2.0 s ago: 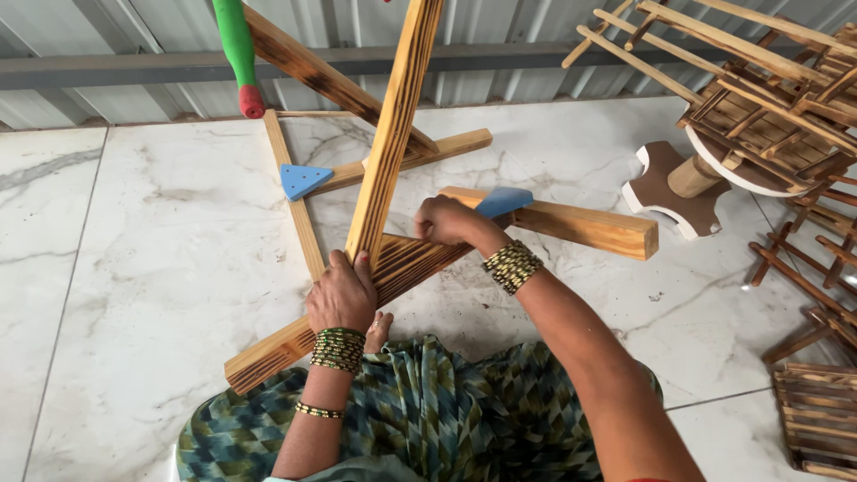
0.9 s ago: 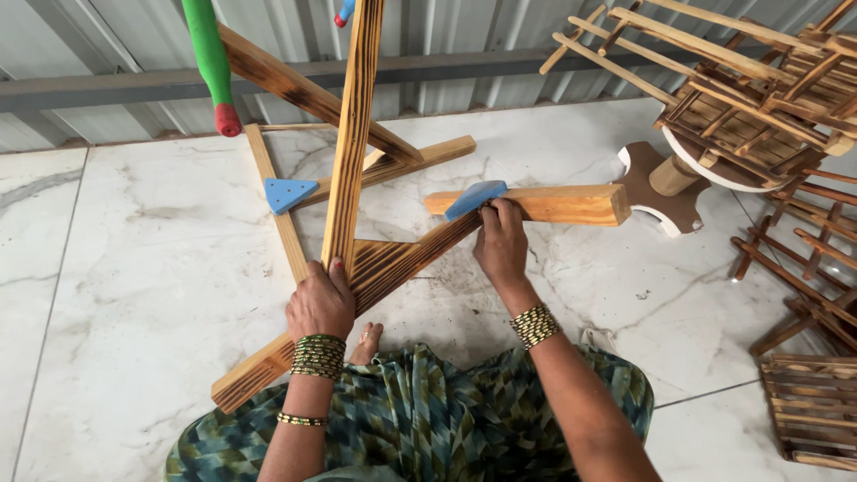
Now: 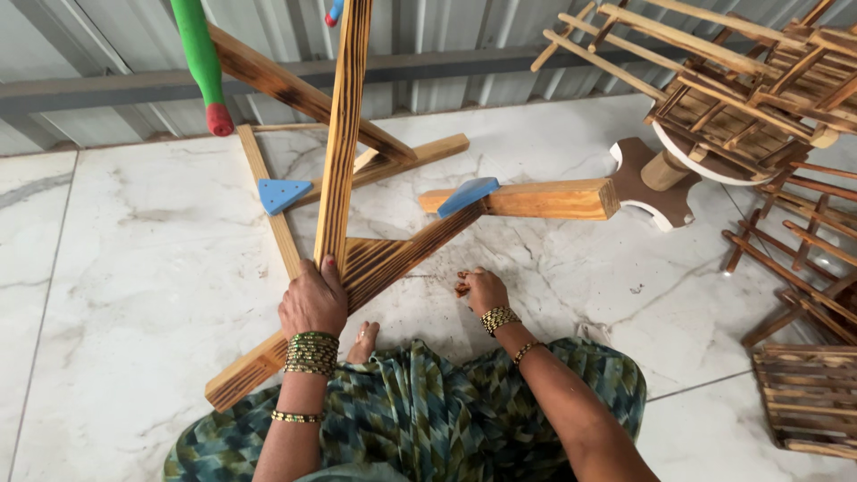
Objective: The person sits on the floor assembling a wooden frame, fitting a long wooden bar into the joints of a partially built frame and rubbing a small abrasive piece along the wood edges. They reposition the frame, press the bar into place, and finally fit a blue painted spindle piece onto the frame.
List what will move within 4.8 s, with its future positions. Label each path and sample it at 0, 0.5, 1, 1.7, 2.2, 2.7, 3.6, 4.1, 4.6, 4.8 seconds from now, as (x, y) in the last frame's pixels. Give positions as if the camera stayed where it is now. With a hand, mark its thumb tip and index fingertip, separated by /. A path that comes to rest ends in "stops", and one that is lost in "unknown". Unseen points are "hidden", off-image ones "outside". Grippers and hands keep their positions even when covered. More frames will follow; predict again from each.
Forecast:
wooden walker frame with blue handle: (362, 269) (362, 267) (363, 273) (377, 273) (372, 270) (377, 276) (359, 278) (311, 283) (284, 291) (278, 294)
small brown abrasive rag: (463, 285) (474, 186) (510, 215) (560, 256) (555, 250) (543, 265) (504, 267) (476, 292) (456, 296) (444, 302)
left hand: (330, 257)/(319, 279) (330, 255)/(319, 277) (334, 263)/(321, 283) (351, 262)/(330, 274) (345, 256)/(325, 270) (356, 265)/(332, 273) (340, 271)/(318, 269) (281, 270)/(269, 261) (434, 375)/(398, 317) (470, 387)/(410, 321)
right hand: (470, 279)/(464, 273) (474, 205)/(469, 199) (487, 196)/(484, 187) (566, 264)/(566, 254) (567, 245)/(565, 243) (541, 273)/(538, 267) (498, 276)/(495, 269) (466, 300)/(463, 279) (448, 303)/(441, 285) (444, 298)/(436, 266)

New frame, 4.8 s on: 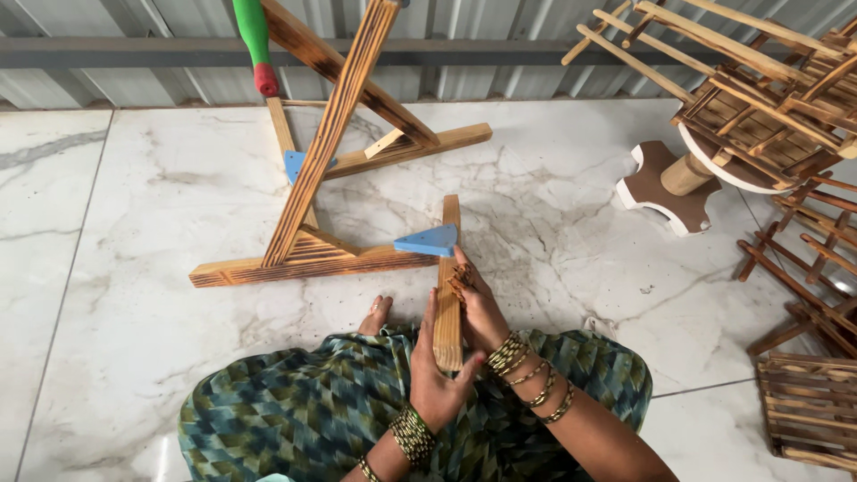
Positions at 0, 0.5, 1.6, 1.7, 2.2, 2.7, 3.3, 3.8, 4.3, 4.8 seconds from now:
wooden walker frame with blue handle: (305, 254) (308, 247) (308, 241) (307, 238) (318, 236) (319, 240) (314, 238) (310, 256) stops
small brown abrasive rag: (461, 278) (430, 267) hidden hidden hidden (463, 239) (461, 262) (442, 247) (426, 250) (427, 255)
left hand: (482, 355)/(429, 290) (469, 341)/(434, 285) (459, 305)/(427, 241) (462, 311)/(427, 239) (445, 286)/(433, 252) (443, 300)/(435, 262) (439, 302)/(434, 262) (452, 332)/(456, 332) (451, 334)/(457, 339) (446, 335)/(454, 332)
right hand: (461, 275)/(454, 245) (428, 283)/(403, 268) (451, 337)/(415, 349) (477, 293)/(457, 301) (477, 319)/(457, 270) (461, 238)/(460, 237) (460, 260)/(460, 266) (450, 244)/(443, 244) (442, 256)/(433, 257) (445, 256)/(437, 256)

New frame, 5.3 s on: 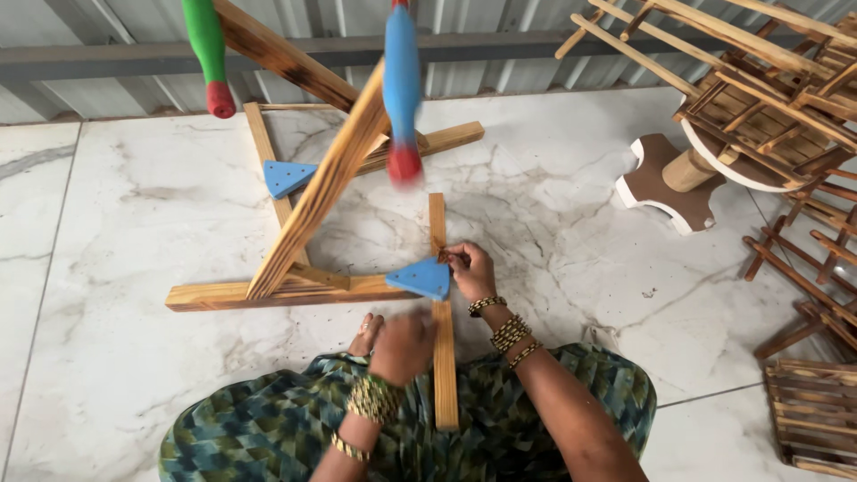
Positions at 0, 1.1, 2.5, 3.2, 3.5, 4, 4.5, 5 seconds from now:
wooden walker frame with blue handle: (301, 283) (304, 284) (304, 287) (304, 286) (293, 283) (264, 297) (253, 309) (253, 308)
small brown abrasive rag: (447, 254) (436, 202) hidden (450, 257) (452, 254) (463, 240) (448, 254) (432, 289)
left hand: (437, 323)/(427, 313) (456, 274)/(444, 236) (456, 283)/(444, 272) (454, 283)/(443, 263) (450, 273)/(435, 255) (424, 302)/(430, 267) (406, 320)/(418, 277) (407, 321)/(418, 280)
right hand: (448, 253)/(445, 250) (440, 192)/(432, 191) (435, 238)/(437, 236) (451, 260)/(444, 254) (452, 261)/(451, 248) (475, 230)/(463, 222) (460, 247)/(453, 233) (448, 301)/(443, 301)

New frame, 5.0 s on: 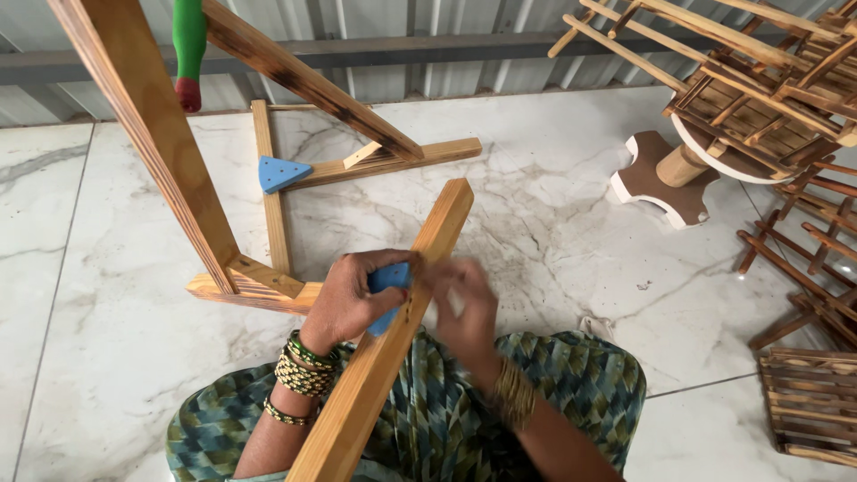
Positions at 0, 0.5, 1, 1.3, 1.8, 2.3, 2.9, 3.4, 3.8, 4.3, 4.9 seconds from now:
small brown abrasive rag: (423, 269) (413, 269) (472, 187) (485, 204) (401, 237) (466, 222) (399, 342) (446, 206) (360, 425) (402, 212) (402, 256)
left hand: (399, 298)/(410, 261) (396, 303)/(406, 273) (392, 322)/(408, 280) (392, 327)/(407, 291) (392, 301)/(401, 266) (393, 309)/(403, 273) (392, 261)/(396, 229) (387, 254)/(405, 244) (352, 206)/(381, 213) (352, 222)/(380, 224) (359, 228)/(387, 229)
right hand: (439, 281)/(434, 281) (435, 290)/(425, 285) (469, 189)/(456, 194) (475, 215)/(466, 203) (434, 252)/(406, 237) (470, 229)/(466, 217) (417, 343)/(410, 336) (455, 205)/(450, 202) (375, 442)/(370, 447) (422, 212)/(412, 208) (419, 247)/(409, 240)

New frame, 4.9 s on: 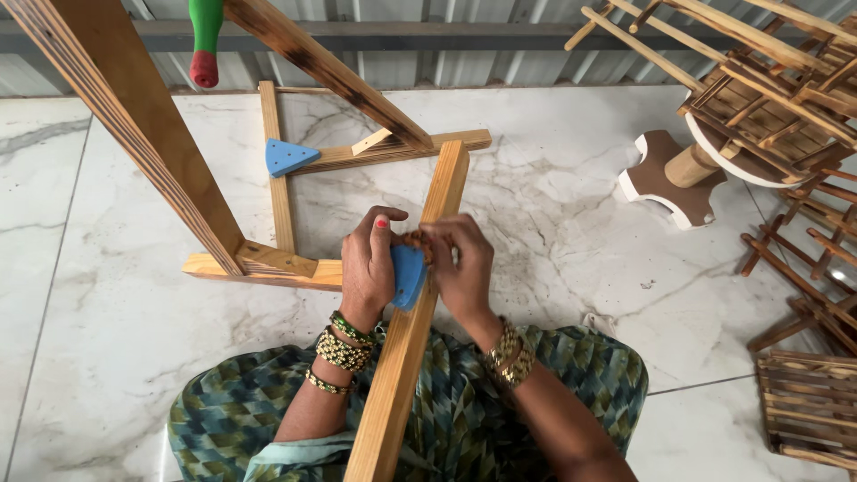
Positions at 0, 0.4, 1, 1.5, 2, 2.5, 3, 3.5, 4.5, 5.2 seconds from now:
wooden walker frame with blue handle: (265, 265) (265, 263) (271, 267) (280, 260) (286, 255) (285, 258) (282, 267) (287, 272) (289, 271) (291, 266)
small brown abrasive rag: (419, 244) (417, 262) (431, 241) (466, 243) (453, 256) (428, 267) (443, 285) (457, 303) (388, 260) (452, 285)
left hand: (380, 213)/(405, 215) (380, 212)/(404, 219) (392, 216)/(411, 227) (415, 217)/(427, 230) (432, 255)/(436, 234) (383, 238)/(394, 254) (360, 253)/(376, 254) (371, 255)/(384, 261) (369, 250)/(380, 253) (374, 239)/(379, 246)
right hand: (437, 235)/(427, 228) (435, 259)/(420, 264) (443, 242)/(435, 238) (462, 258)/(463, 255) (463, 268)/(457, 266) (441, 288)/(431, 276) (389, 302)/(386, 303) (464, 302)/(458, 297) (394, 278)/(389, 279) (459, 287)/(449, 278)

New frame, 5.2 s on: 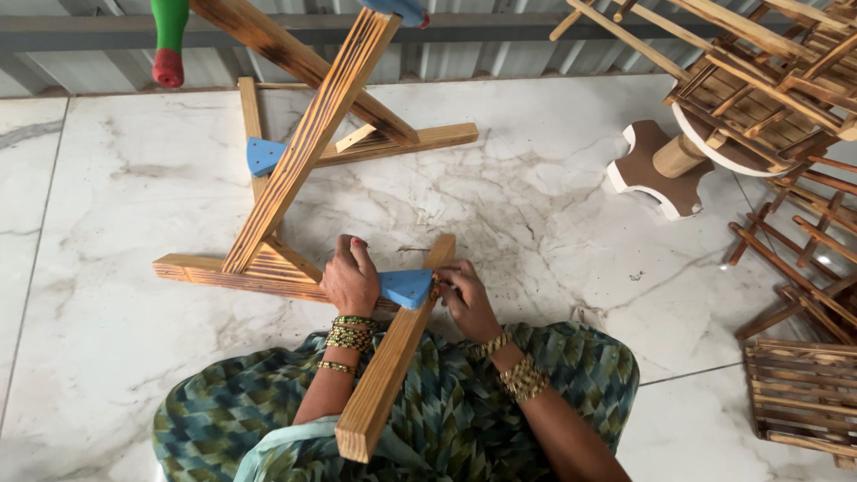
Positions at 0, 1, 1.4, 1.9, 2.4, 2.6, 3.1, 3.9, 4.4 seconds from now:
wooden walker frame with blue handle: (270, 268) (270, 269) (267, 264) (256, 272) (278, 284) (325, 259) (451, 183) (428, 184) (427, 188)
small brown abrasive rag: (438, 283) (433, 257) (448, 227) hidden hidden hidden hidden hidden hidden
left hand: (356, 238)/(362, 245) (363, 242)/(361, 249) (363, 242)/(363, 246) (354, 259)/(347, 267) (370, 265)/(368, 273) (422, 277)/(421, 279) (409, 234)/(427, 223) (320, 270)/(359, 251) (311, 274)/(346, 258)
right hand: (445, 284)/(435, 276) (429, 252)/(421, 251) (443, 213)/(437, 220) (430, 262)/(424, 277) (523, 252)/(512, 274) (599, 272)/(578, 300) (643, 295)/(615, 312) (478, 266)/(475, 269) (385, 264)/(394, 227)

